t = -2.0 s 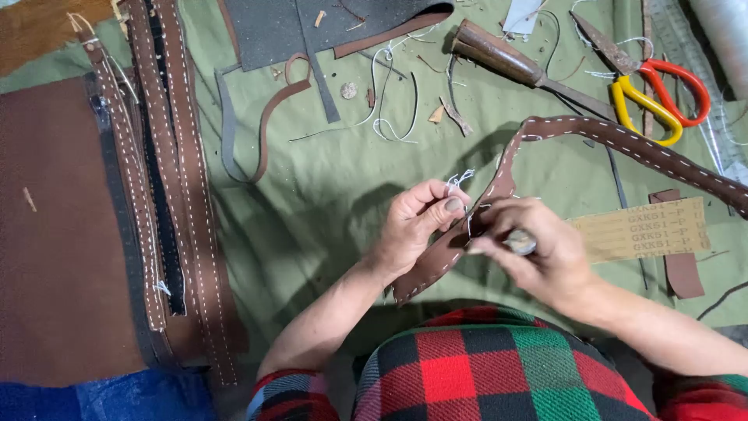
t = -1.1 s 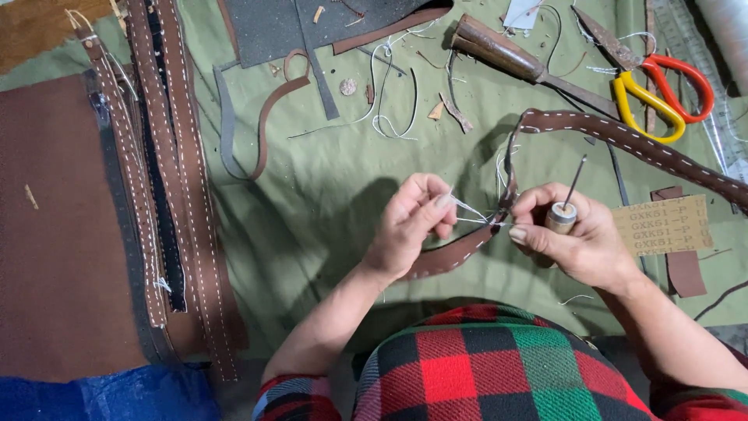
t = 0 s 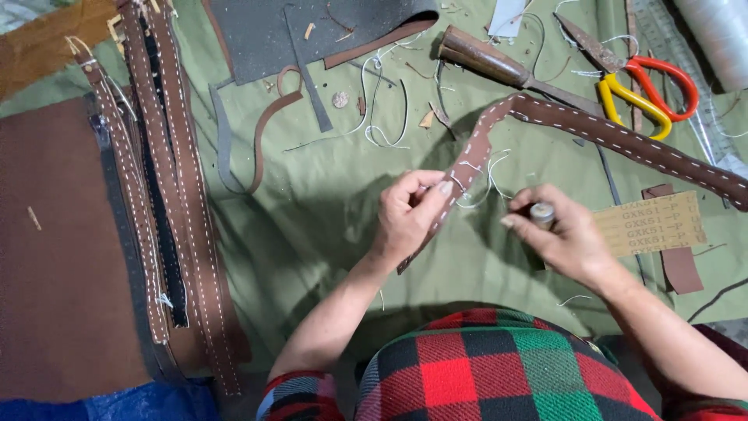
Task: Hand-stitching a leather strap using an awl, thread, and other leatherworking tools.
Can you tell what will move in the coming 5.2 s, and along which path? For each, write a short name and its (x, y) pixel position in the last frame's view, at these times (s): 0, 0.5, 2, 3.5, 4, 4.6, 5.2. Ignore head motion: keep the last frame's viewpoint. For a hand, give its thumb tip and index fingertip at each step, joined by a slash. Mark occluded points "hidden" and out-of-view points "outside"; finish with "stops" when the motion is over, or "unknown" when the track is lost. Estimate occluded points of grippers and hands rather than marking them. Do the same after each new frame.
brown stitched leather strap: (524, 108) (543, 102) (567, 106) (557, 102) (558, 98) (550, 95) (551, 95)
awl with pale wooden handle: (541, 214) (492, 256) stops
scissors with red and yellow handles: (628, 77) (628, 77) (530, 238) (653, 77) (668, 81) stops
white stitching thread: (486, 181) (486, 181) (486, 181) (486, 181) (486, 181) (476, 162) (483, 168)
left hand: (445, 187)/(445, 176) (455, 161)/(458, 153) (478, 135)/(477, 122) (485, 163)/(481, 149) (486, 189)/(488, 173) (405, 155)/(418, 133) (442, 179)/(444, 171)
right hand: (506, 220)/(512, 201) (608, 128)/(616, 110) (537, 262)/(509, 229) (641, 110)/(654, 81) (534, 166)/(505, 136) (518, 171)/(505, 169) (514, 173)/(501, 168)

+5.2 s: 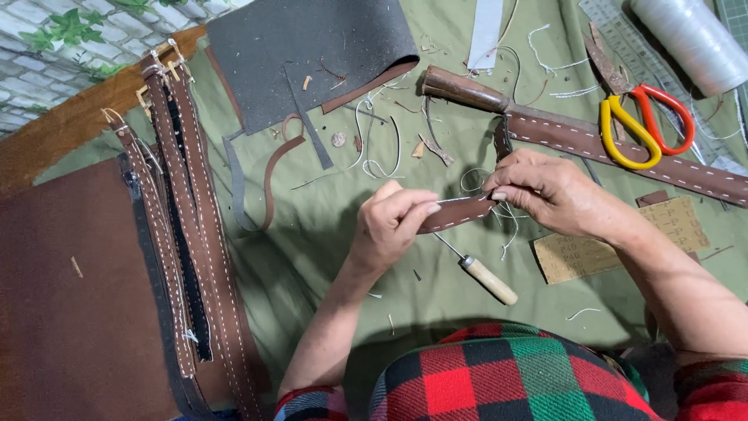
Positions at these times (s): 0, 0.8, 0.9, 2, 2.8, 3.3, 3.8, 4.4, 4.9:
white stitching thread: (456, 198) (447, 186) (449, 188) (453, 208) (414, 208) (387, 214) (365, 222) (346, 225) (322, 230)
left hand: (432, 206)/(434, 199) (416, 192)/(422, 180) (426, 193)/(436, 176) (435, 197)/(444, 212) (391, 212)/(396, 232) (343, 228)/(344, 244) (299, 243)/(305, 254) (266, 254)/(271, 260) (237, 256)/(244, 258)
right hand: (497, 195)/(487, 192) (495, 193)/(485, 189) (494, 194)/(484, 191) (490, 205)/(479, 195) (500, 165)/(495, 164) (506, 165)/(497, 161) stops

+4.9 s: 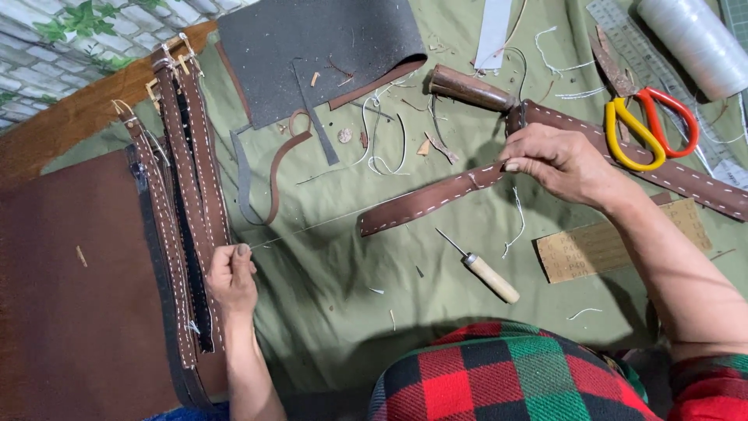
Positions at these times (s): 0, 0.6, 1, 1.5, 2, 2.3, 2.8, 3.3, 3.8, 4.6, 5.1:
awl with pale wooden handle: (485, 272) (485, 272) (485, 272) (485, 272) (485, 272) (485, 272) (485, 272) (485, 272) (485, 272) (485, 262) (513, 256)
white stitching thread: (327, 222) (322, 212) (322, 212) (322, 212) (457, 193) (477, 189) (489, 187) (495, 186) (347, 239) stops
left hand: (241, 248)/(247, 250) (318, 201)/(304, 183) (448, 190)/(449, 181) (443, 185)/(440, 181) (442, 186)/(439, 182) (436, 186)/(435, 182) (453, 193)/(452, 188) (454, 200)/(454, 195) (462, 208)/(453, 206) (453, 211)/(447, 192) (463, 220)/(456, 206)
right hand: (509, 168)/(501, 162) (500, 170)/(493, 167) (506, 158)/(504, 145) (468, 191)/(466, 183) (464, 208)/(466, 221) (498, 202)/(503, 216) (504, 153)/(505, 171) (529, 147)/(530, 165) (520, 185)/(525, 181) (477, 274)/(467, 243) (516, 262)/(500, 235)

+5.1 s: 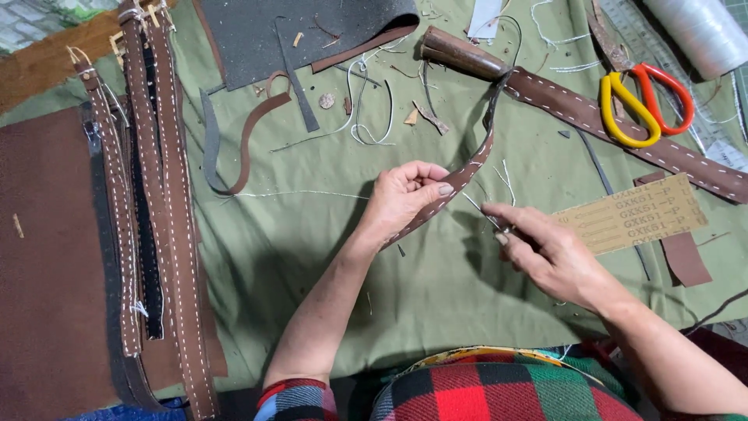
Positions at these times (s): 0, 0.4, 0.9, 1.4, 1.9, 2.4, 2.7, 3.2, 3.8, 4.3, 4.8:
brown stitched leather strap: (522, 84) (520, 84) (518, 84) (518, 85) (519, 85) (517, 86) (533, 96) (536, 104) (548, 102) (543, 102) (549, 108)
awl with pale wooden handle: (505, 229) (502, 222) (501, 221) (497, 223) (493, 224) (479, 220) (458, 212) (468, 218) (476, 221) (475, 223) hidden
white stitching thread: (321, 193) (321, 193) (321, 193) (321, 193) (321, 193) (321, 193) (321, 193) (457, 202) (471, 210) (476, 210) (469, 211)
left hand: (451, 190)/(444, 176) (454, 190)/(448, 176) (454, 195)/(448, 175) (458, 197)/(451, 175) (450, 195)/(448, 178) (439, 191)/(446, 182) (429, 191)/(437, 190) (452, 210)/(455, 218) (444, 208)/(458, 218) (453, 216)/(466, 218) (452, 218)/(461, 208)
right hand: (508, 238)/(491, 208) (499, 226)/(486, 199) (500, 225)/(486, 198) (498, 226)/(483, 200) (487, 226)/(474, 203) (475, 228)/(464, 202) (451, 216)/(445, 195) (502, 197)/(473, 208) (493, 190)/(467, 209) (506, 188)/(471, 200) (495, 198)/(479, 223)

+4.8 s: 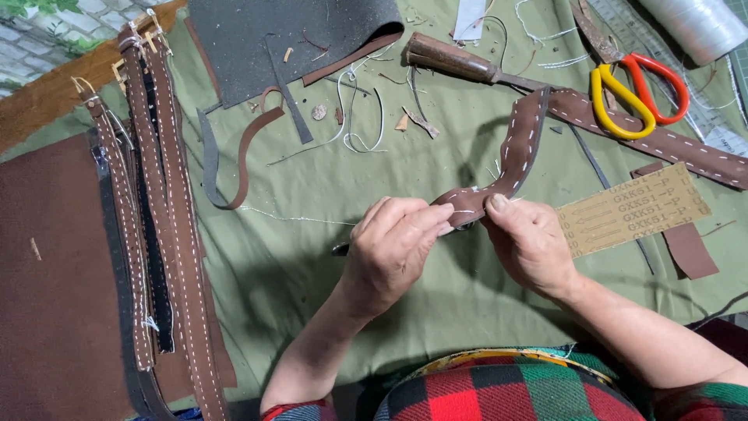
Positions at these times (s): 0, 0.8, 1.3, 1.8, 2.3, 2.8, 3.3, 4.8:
brown stitched leather strap: (532, 104) (533, 108) (533, 112) (540, 113) (534, 115) (533, 112) (536, 120) (488, 95)
white stitching thread: (460, 212) (452, 221) (463, 232) (460, 233) (452, 235) (438, 236) (413, 175) (420, 182)
left hand: (442, 220)/(450, 209) (433, 219)/(439, 216) (447, 231)/(447, 233) (444, 248)/(451, 227) (425, 227)/(431, 225) (414, 247)/(420, 251) (390, 109)/(386, 95) (393, 202)/(402, 190)
right hand: (486, 197)/(471, 223) (496, 209)/(501, 242) (492, 217)/(495, 246) (481, 214)/(480, 243) (491, 223)/(494, 249) (490, 222)/(495, 248) (484, 224)/(519, 259) (452, 235)/(442, 214)

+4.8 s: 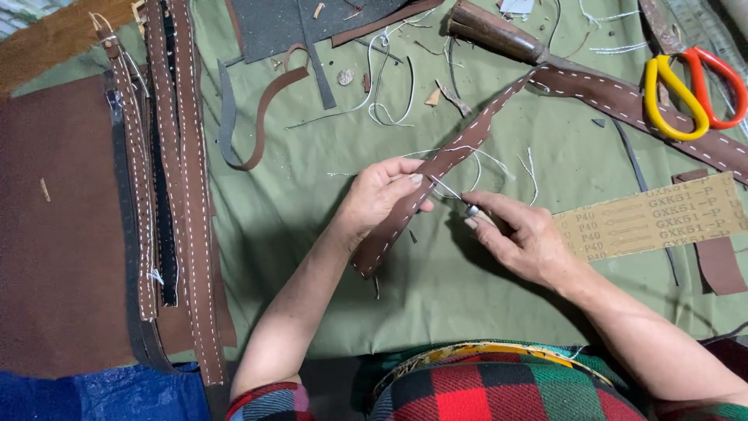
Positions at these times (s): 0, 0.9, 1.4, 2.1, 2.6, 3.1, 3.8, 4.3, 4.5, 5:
brown stitched leather strap: (535, 77) (541, 77) (542, 76) (550, 77) (540, 79) (543, 82) (561, 104) (582, 104) (583, 103) (572, 117)
awl with pale wooden handle: (477, 215) (477, 213) (477, 213) (479, 207) (503, 200) (551, 141) (470, 161) (567, 59) (609, 14) (632, 90)
white stitching thread: (450, 151) (450, 151) (450, 151) (450, 151) (450, 151) (450, 151) (409, 166) (471, 108) (494, 87) (497, 82)
left hand: (417, 182)/(427, 170) (420, 187)/(431, 170) (426, 185)/(434, 167) (415, 166)/(415, 120) (404, 163)/(411, 161) (407, 152)/(419, 153) (455, 222)/(466, 213) (448, 233)/(459, 230) (409, 213)/(417, 211) (385, 184)/(390, 185)
right hand: (474, 223)/(467, 201) (471, 223)/(466, 198) (473, 222)/(465, 198) (473, 216)/(469, 188) (485, 210)/(495, 183) (508, 156)/(521, 149) (455, 198)/(454, 185) unknown

